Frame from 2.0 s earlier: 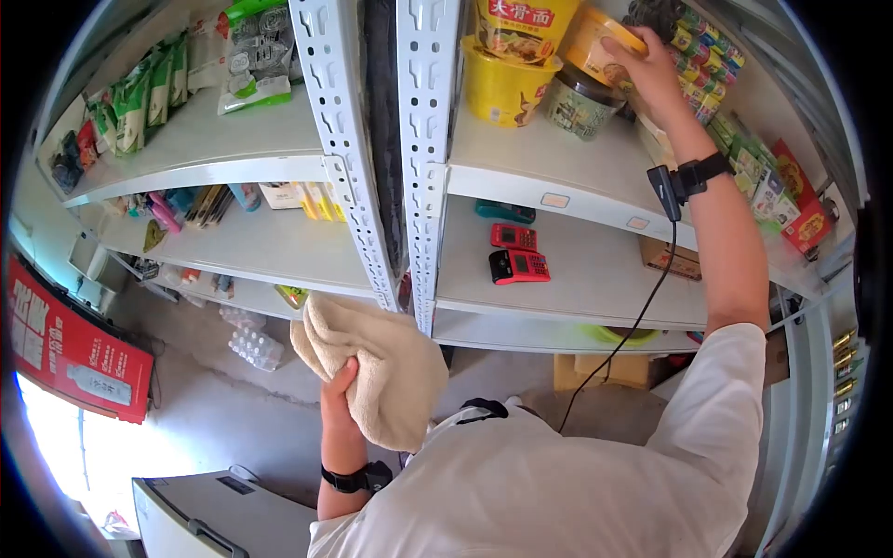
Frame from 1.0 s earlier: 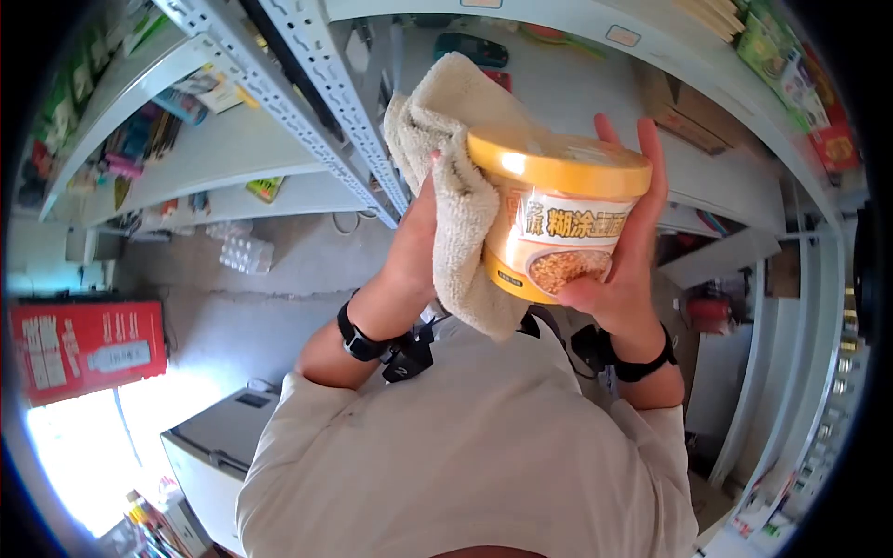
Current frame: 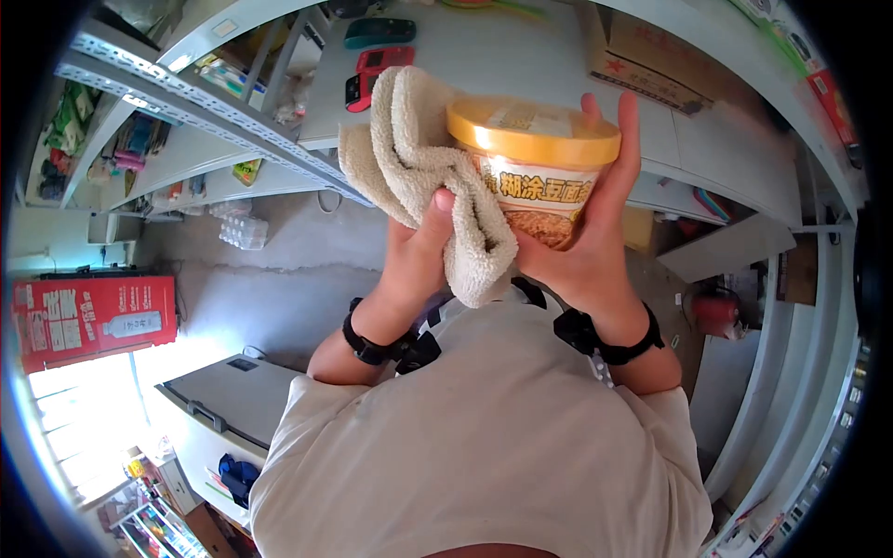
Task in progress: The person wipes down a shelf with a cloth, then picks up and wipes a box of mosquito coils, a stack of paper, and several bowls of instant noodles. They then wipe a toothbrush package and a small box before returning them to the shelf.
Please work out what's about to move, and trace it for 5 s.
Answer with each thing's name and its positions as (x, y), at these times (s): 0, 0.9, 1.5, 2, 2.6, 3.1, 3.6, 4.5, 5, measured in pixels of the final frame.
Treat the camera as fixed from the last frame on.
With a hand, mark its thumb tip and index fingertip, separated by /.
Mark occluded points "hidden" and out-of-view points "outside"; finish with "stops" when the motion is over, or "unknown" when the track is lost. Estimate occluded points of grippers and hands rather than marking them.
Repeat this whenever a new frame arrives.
beige cloth: (421, 170) (298, 128) (314, 117) (272, 150) (321, 138) (430, 181) (396, 145) (418, 142) (370, 148)
orange instant noodle bowl: (533, 170) (370, 114) (429, 82) (364, 110) (439, 134) (525, 170) (502, 154) (523, 129) (487, 135)
left hand: (440, 193)/(449, 158) (283, 118)/(326, 96) (300, 143)/(348, 110) (273, 164)/(299, 126) (311, 163)/(363, 122) (426, 195)/(480, 125) (439, 191)/(435, 120) (455, 173)/(434, 124) (420, 189)/(412, 128)
right hand: (495, 241)/(625, 106) (388, 107)/(472, 38) (456, 78)/(505, 27) (395, 108)/(432, 45) (452, 230)/(571, 82) (507, 213)/(622, 155) (567, 187)/(545, 85) (541, 186)/(608, 95) (471, 203)/(524, 129)

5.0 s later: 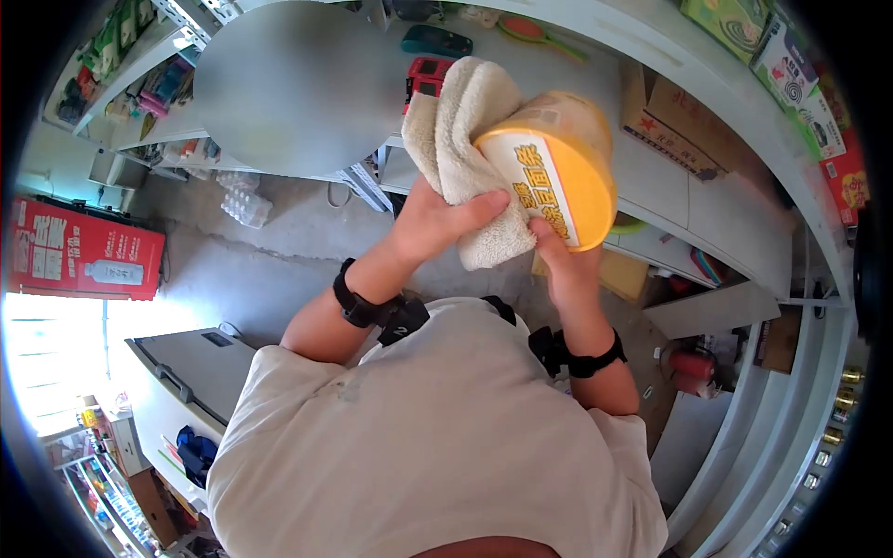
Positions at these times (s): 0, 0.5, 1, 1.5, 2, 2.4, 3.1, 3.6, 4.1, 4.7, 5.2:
beige cloth: (460, 151) (484, 129) (479, 153) (455, 142) (428, 159) (429, 147) (484, 149) (474, 175) (369, 212) (215, 217) (198, 218)
orange instant noodle bowl: (553, 167) (571, 173) (563, 174) (553, 173) (545, 156) (533, 174) (574, 167) (570, 176) (514, 97) outside outside
left hand: (504, 200)/(497, 144) (517, 187)/(504, 115) (526, 200)/(520, 140) (491, 208)/(489, 134) (466, 224)/(458, 140) (430, 194)/(464, 149) (507, 188)/(482, 119) (496, 202)/(483, 151) (382, 227)/(377, 171) (215, 218)/(213, 196) (196, 216)/(196, 198)
right hand: (532, 223)/(580, 169) (566, 249)/(594, 160) (557, 253)/(580, 180) (574, 242)/(558, 180) (574, 222)/(535, 170) (603, 220)/(528, 191) (634, 226)/(598, 179) (628, 210)/(593, 174) (493, 177)/(575, 56) outside outside

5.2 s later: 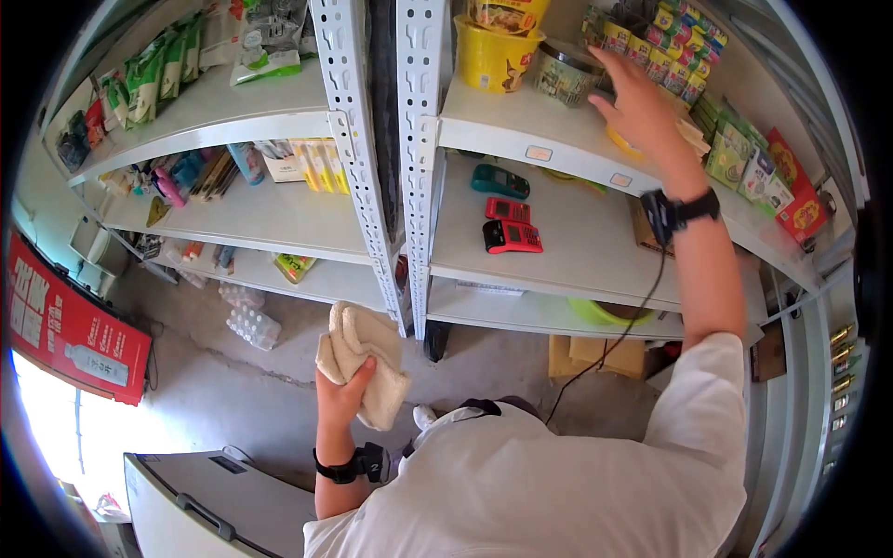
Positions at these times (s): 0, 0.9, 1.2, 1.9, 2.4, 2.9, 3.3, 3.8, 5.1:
beige cloth: (366, 360) (364, 332) (425, 285) (595, 305) (629, 309) (606, 298) (592, 284) (568, 257) (597, 284)
green instant noodle bowl: (565, 74) (626, 61) (506, 299) (625, 292) (653, 302) (629, 292) (616, 265) (604, 249) (630, 284)
left hand: (369, 359)/(353, 335) (320, 325)/(344, 306) (420, 292)/(445, 273) (602, 308)/(583, 285) (637, 301)/(621, 284) (614, 281)/(603, 273) (614, 284)/(586, 257) (589, 266)/(568, 236) (601, 271)/(580, 249)
right hand: (598, 94)/(596, 50) (669, 102)/(679, 87) (559, 317)/(566, 263) (653, 292)/(656, 254) (689, 300)/(676, 266) (655, 297)/(652, 262) (624, 292)/(649, 245) (607, 291)/(645, 224) (665, 287)/(645, 243)

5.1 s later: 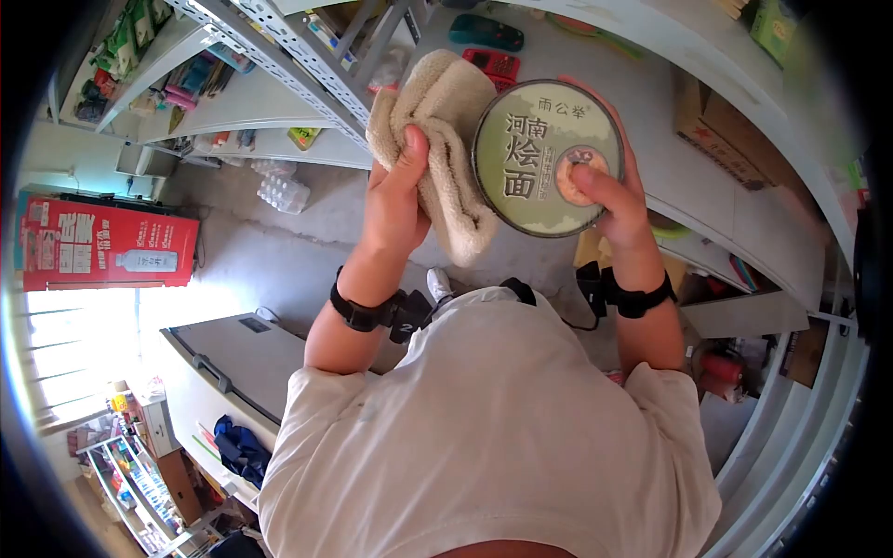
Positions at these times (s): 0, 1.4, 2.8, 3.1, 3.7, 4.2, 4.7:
beige cloth: (435, 146) (369, 193) (463, 165) (564, 303) (476, 154) (307, 109) (280, 111)
green instant noodle bowl: (547, 158) (355, 122) (573, 158) (614, 210) (580, 178) (278, 84) (226, 94)
left hand: (407, 125)/(425, 94) (389, 209)/(376, 154) (493, 213)/(467, 157) (545, 214)/(558, 185) (487, 169)/(472, 132) (319, 139)/(324, 102) (295, 146)/(282, 104)
right hand: (584, 171)/(566, 88) (423, 121)/(446, 55) (586, 263)/(639, 116) (562, 286)/(660, 223) (589, 249)/(645, 117) (335, 146)/(399, 35) (259, 147)/(354, 17)

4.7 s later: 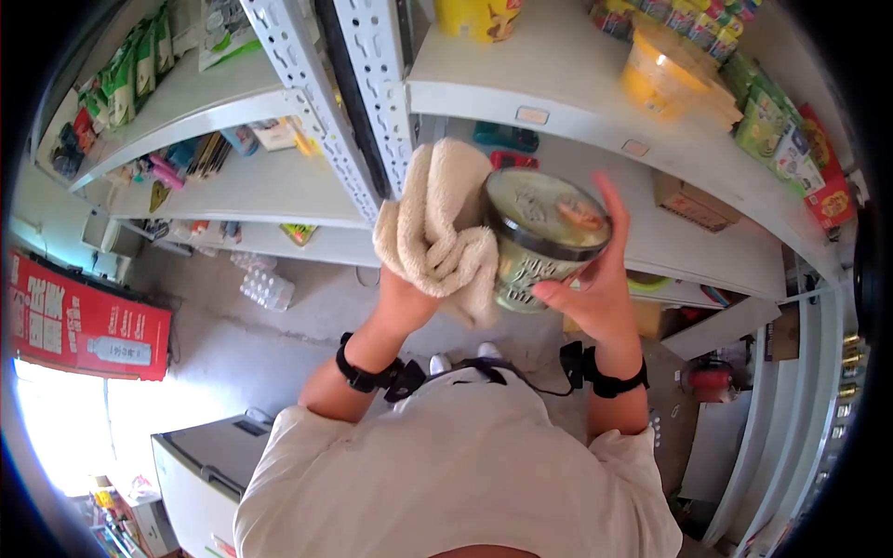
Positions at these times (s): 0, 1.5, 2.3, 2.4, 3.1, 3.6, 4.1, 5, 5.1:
beige cloth: (438, 230) (444, 216) (409, 247) (407, 248) (421, 253) (378, 281) (393, 264) (648, 305) (688, 308)
orange instant noodle bowl: (664, 73) (671, 83) outside outside (640, 1) stops
green instant noodle bowl: (544, 237) (592, 35) stops
yellow instant noodle bowl: hidden outside outside outside outside outside outside (715, 294) (729, 295)
left hand: (467, 272)/(437, 222) (462, 240)/(437, 197) (431, 259)/(402, 221) (427, 259)/(396, 224) (441, 266)/(413, 228) (395, 288)/(366, 254) (387, 276)/(376, 242) (656, 335)/(650, 290) (692, 337)/(697, 292)
right hand: (539, 289)/(593, 179) (678, 90)/(679, 51) outside outside outside outside (639, 35)/(656, 2) (714, 353)/(745, 280) (721, 347)/(760, 289)

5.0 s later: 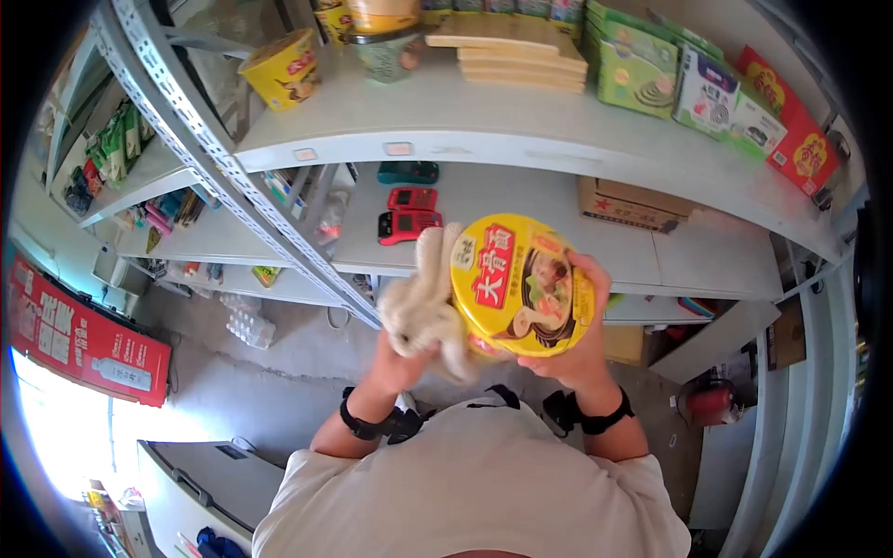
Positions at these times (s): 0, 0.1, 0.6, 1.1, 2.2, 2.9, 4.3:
beige cloth: (423, 307) (485, 309) (516, 295) (327, 278) (242, 301) (383, 327) (204, 292)
yellow instant noodle bowl: (520, 286) (569, 287) (610, 310) (363, 276) (248, 309) (438, 287) (182, 114)
left hand: (440, 342)/(429, 290) (508, 347)/(496, 288) (537, 317)/(539, 276) (349, 331)/(351, 277) (249, 309)/(240, 274) (422, 387)/(434, 359) (207, 303)/(193, 282)
right hand: (509, 365)/(571, 259) (549, 359)/(623, 269) (629, 379)/(654, 258) (374, 371)/(458, 237) (278, 335)/(236, 291) (434, 365)/(454, 276) (180, 139)/(220, 47)

